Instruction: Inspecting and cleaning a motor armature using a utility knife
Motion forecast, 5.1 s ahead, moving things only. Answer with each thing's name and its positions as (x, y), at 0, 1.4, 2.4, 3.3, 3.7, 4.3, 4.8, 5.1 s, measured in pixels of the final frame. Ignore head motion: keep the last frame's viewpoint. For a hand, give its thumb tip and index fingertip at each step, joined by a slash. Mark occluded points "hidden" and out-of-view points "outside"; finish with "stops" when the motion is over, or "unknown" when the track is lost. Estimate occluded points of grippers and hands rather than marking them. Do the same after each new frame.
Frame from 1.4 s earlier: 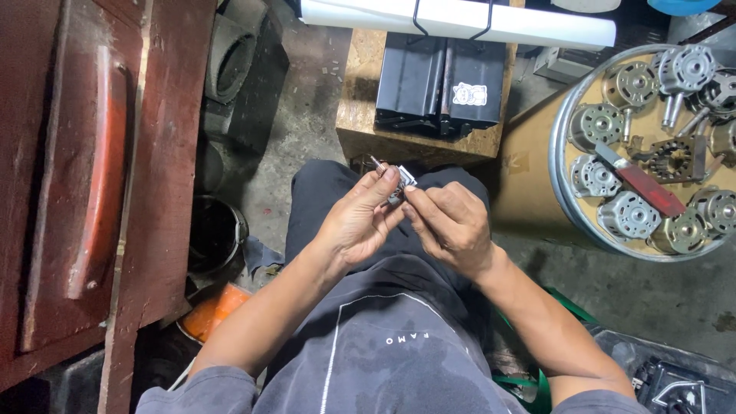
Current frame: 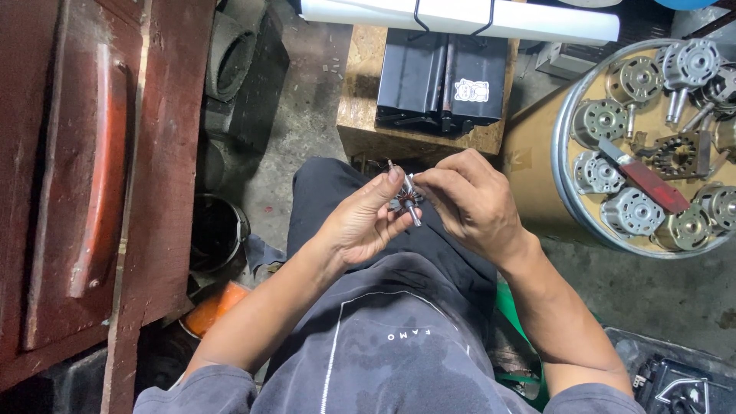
small motor armature with copper windings: (406, 197) (407, 201) (412, 215) (404, 215) (403, 211) (409, 199) (404, 202) (403, 205)
left hand: (398, 167)/(400, 186) (425, 227)/(412, 166) (418, 233)/(422, 187) (414, 226)/(423, 181) (415, 221)/(424, 177) (411, 221)/(412, 174) (408, 225)/(411, 175) (402, 226)/(413, 180)
right hand: (423, 179)/(419, 181) (430, 186)/(429, 184) (429, 206)/(424, 185) (425, 207)/(422, 196) (422, 201)/(423, 190) (466, 172)/(456, 151) (430, 206)/(432, 178) (432, 200)/(429, 192)

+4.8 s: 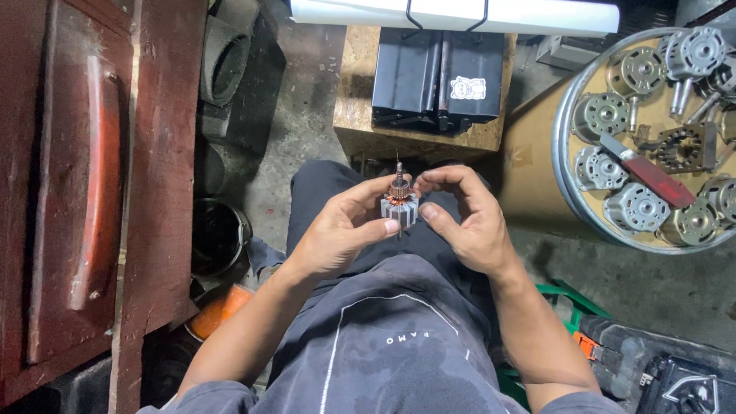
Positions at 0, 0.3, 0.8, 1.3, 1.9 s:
left hand: (403, 228)/(406, 176) (397, 229)/(408, 182) (404, 232)/(410, 184) (407, 236)/(410, 189) (404, 241)/(403, 194)
right hand: (425, 207)/(428, 179) (427, 202)/(425, 194) (420, 207)/(425, 189) (415, 204)/(424, 183) (420, 196)/(420, 181)

